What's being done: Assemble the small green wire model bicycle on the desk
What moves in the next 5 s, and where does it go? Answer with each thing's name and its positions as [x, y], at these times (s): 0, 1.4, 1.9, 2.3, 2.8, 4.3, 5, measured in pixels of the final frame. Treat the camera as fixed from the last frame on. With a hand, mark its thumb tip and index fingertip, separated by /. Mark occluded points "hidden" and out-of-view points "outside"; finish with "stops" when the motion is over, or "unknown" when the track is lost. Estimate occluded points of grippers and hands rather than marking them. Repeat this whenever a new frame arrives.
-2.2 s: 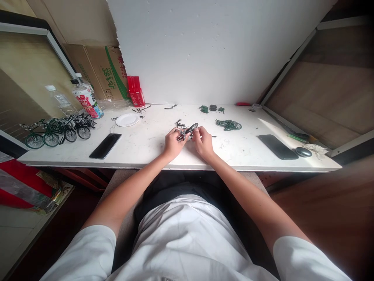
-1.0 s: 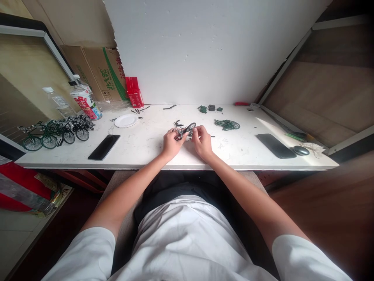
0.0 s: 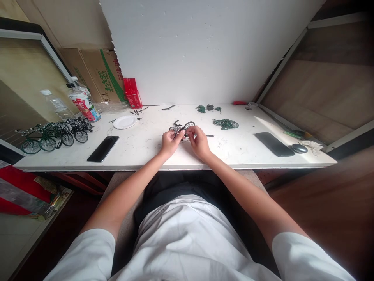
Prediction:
partly assembled green wire model bicycle: [182, 130] [181, 129] [181, 129] [181, 128] [182, 129] [181, 128] [169, 125]
left hand: [185, 130]/[185, 133] [186, 131]/[184, 133] [185, 131]/[184, 133] [185, 131]/[184, 133] [186, 132]/[185, 135] [180, 127]/[182, 126] [168, 124]/[167, 123]
right hand: [189, 132]/[187, 133] [186, 131]/[193, 130] [186, 131]/[192, 131] [186, 131]/[192, 130] [187, 132]/[194, 129] [187, 135]/[181, 135] [181, 145]/[180, 141]

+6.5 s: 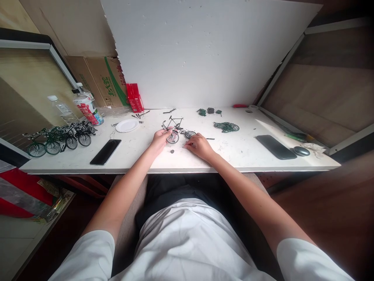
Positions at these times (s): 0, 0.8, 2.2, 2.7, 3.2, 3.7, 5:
partly assembled green wire model bicycle: [172, 130] [171, 130] [176, 132] stops
left hand: [174, 130]/[173, 127] [173, 130]/[172, 127] [176, 133]/[176, 130] [179, 134]/[179, 133] stops
right hand: [183, 146]/[185, 146] [185, 147]/[187, 147] [189, 138]/[186, 138] [190, 137]/[187, 138] [190, 137]/[187, 138] [190, 137]/[186, 137] [188, 140]/[183, 139]

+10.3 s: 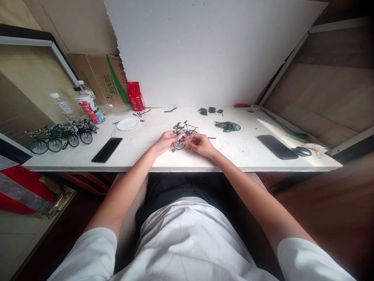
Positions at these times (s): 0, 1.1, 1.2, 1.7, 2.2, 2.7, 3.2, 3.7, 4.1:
left hand: [183, 137]/[183, 132] [182, 144]/[184, 132] stops

